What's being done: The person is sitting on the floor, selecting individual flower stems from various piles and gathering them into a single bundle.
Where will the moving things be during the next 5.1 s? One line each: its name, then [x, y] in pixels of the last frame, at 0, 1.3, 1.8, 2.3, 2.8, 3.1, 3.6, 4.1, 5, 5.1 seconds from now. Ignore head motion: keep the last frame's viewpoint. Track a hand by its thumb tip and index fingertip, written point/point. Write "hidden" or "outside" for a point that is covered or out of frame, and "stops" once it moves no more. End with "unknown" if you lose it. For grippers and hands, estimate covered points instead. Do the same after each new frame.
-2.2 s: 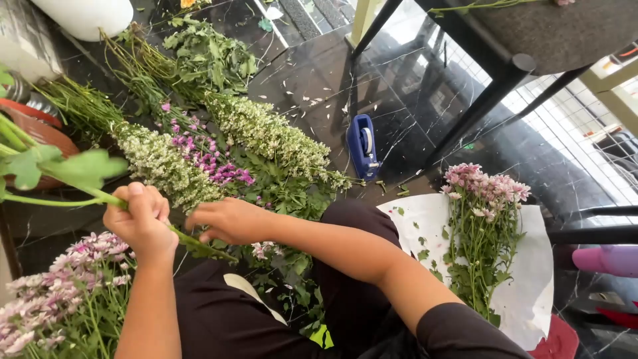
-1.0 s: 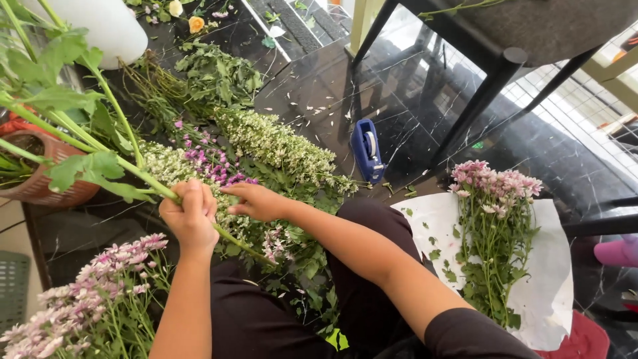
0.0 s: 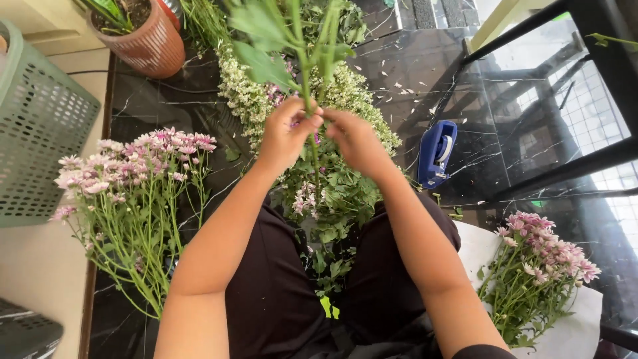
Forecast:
branching pink chrysanthemum stem: [304, 70] [347, 102] [370, 98] [373, 97] [361, 96] [344, 84] [335, 90] [308, 70] [355, 77] [359, 77]
left hand: [321, 119]/[320, 116] [355, 146]/[348, 140] [354, 148]/[348, 147] [352, 148]/[346, 149] [363, 140]/[348, 134] [354, 132]/[348, 133] [363, 140]/[347, 136] [345, 130]/[339, 130] [334, 155]/[345, 142] [343, 158]/[351, 143]
right hand: [324, 132]/[317, 113] [397, 94]/[371, 78] [376, 104]/[373, 108] [348, 117]/[346, 111] [380, 138]/[412, 107] [339, 121]/[351, 119] [379, 115]/[412, 78] [329, 86]/[319, 75] [313, 112]/[321, 102] [318, 114]/[327, 108]

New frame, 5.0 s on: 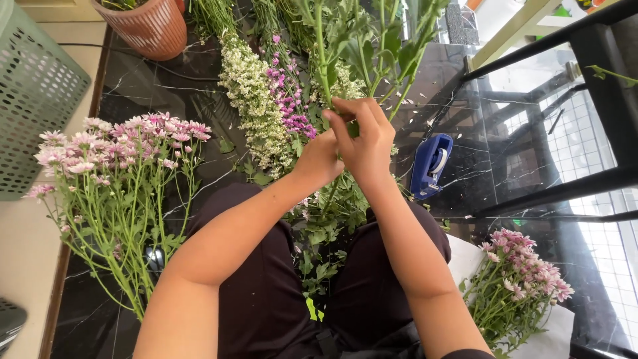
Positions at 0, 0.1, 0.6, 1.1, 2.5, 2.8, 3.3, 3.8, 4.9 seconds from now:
branching pink chrysanthemum stem: [369, 80] [373, 81] [341, 79] [371, 88] [387, 92] [376, 86] [378, 81] [404, 96] [412, 85]
left hand: [338, 157]/[349, 145] [346, 160]/[356, 146] [339, 132]/[336, 126] [353, 159]/[356, 159] [346, 152]/[345, 146] [352, 155]/[353, 147] [348, 152]/[343, 146] [355, 161]/[347, 158] [356, 160]/[354, 153]
right hand: [326, 111]/[335, 102] [330, 113]/[340, 108] [433, 94]/[433, 74] [410, 87]/[401, 73] [413, 86]/[412, 93] [421, 96]/[472, 58] [409, 98]/[418, 100] [426, 85]/[427, 89] [412, 88]/[425, 85]

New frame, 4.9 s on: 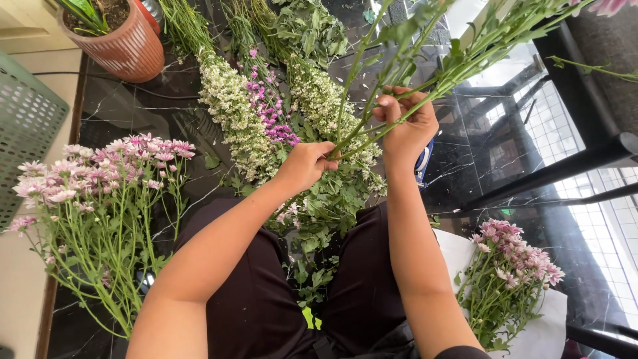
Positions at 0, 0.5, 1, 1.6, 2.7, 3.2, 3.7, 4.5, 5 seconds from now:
branching pink chrysanthemum stem: [384, 90] [361, 92] [359, 87] [407, 101] [433, 114] [428, 113] [432, 102] [356, 65] [362, 57]
left hand: [338, 166]/[336, 159] [339, 154]/[334, 148] [335, 151]/[345, 146] [348, 172]/[353, 180] [343, 182]/[355, 183] [341, 177]/[353, 179] [343, 174]/[353, 173] [325, 145]/[333, 137] [318, 138]/[326, 130]
right hand: [383, 93]/[395, 89] [384, 95]/[379, 85] [382, 89]/[382, 71] [396, 89]/[378, 92] [419, 87]/[429, 75] [433, 97]/[438, 85] [425, 96]/[432, 72] [367, 61]/[373, 43] [358, 53]/[369, 67]

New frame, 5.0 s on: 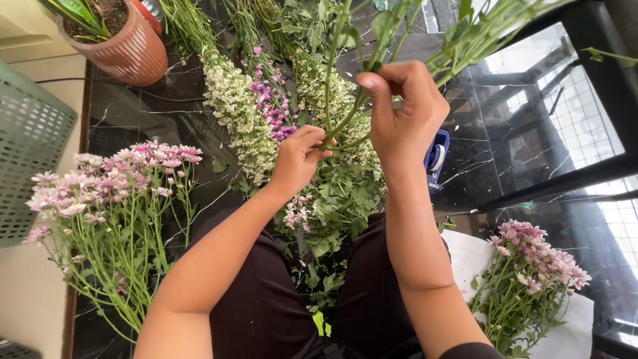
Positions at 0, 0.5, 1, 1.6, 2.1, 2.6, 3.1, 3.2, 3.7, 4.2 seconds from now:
branching pink chrysanthemum stem: [371, 68] [360, 79] [345, 76] [388, 97] [389, 97] [390, 106] [398, 74] [405, 69] [387, 60] [404, 52]
left hand: [325, 150]/[333, 143] [325, 148]/[331, 142] [325, 150]/[330, 144] [332, 164]/[332, 153] [327, 160]/[328, 150] [324, 161]/[328, 152] [329, 163]/[325, 150] [328, 164]/[325, 149] [325, 155]/[323, 143] [323, 157]/[328, 149]
right hand: [365, 73]/[378, 86] [379, 80]/[374, 80] [407, 76]/[443, 51] [449, 66]/[449, 57] [455, 68]/[452, 80] [467, 66]/[477, 43] [458, 60]/[449, 83] [458, 61]/[449, 85] [448, 75]/[480, 58] [441, 72]/[448, 49]

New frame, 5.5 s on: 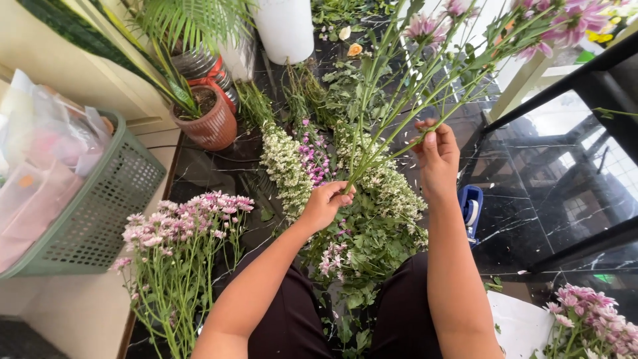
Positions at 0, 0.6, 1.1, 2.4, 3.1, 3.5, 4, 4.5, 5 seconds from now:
right hand: [432, 132]/[428, 123] [433, 144]/[429, 124] [433, 156]/[424, 153] [420, 133]/[413, 128] [435, 133]/[421, 126] [430, 135]/[420, 132] [415, 138]/[417, 135] [425, 135]/[414, 133] [428, 134]/[414, 132]

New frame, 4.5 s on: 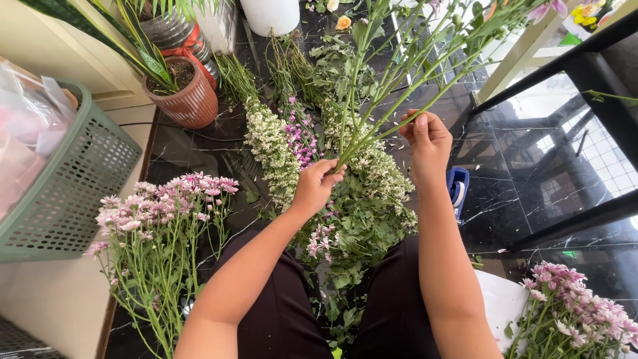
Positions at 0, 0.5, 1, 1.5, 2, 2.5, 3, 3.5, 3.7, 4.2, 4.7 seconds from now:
branching pink chrysanthemum stem: [404, 98] [400, 100] [392, 100] [377, 99] [372, 98] [347, 100] [347, 103] [355, 101] [356, 105] [358, 110] [364, 105]
left hand: [344, 176]/[343, 166] [344, 176]/[343, 166] [342, 174]/[343, 166] [339, 174]/[343, 170] [341, 175]/[345, 171] [344, 175]/[342, 174] [359, 185]/[349, 176] [342, 171]/[340, 164] [345, 170]/[342, 161] [337, 165]/[338, 163] [336, 173]/[347, 165]
right hand: [422, 115]/[410, 113] [425, 114]/[410, 112] [411, 118]/[409, 111] [396, 124]/[389, 127] [355, 146]/[360, 145] [338, 158]/[348, 152] [340, 160]/[341, 148] [338, 159]/[338, 147] [339, 156]/[342, 144] [337, 160]/[342, 148] [343, 154]/[348, 144]

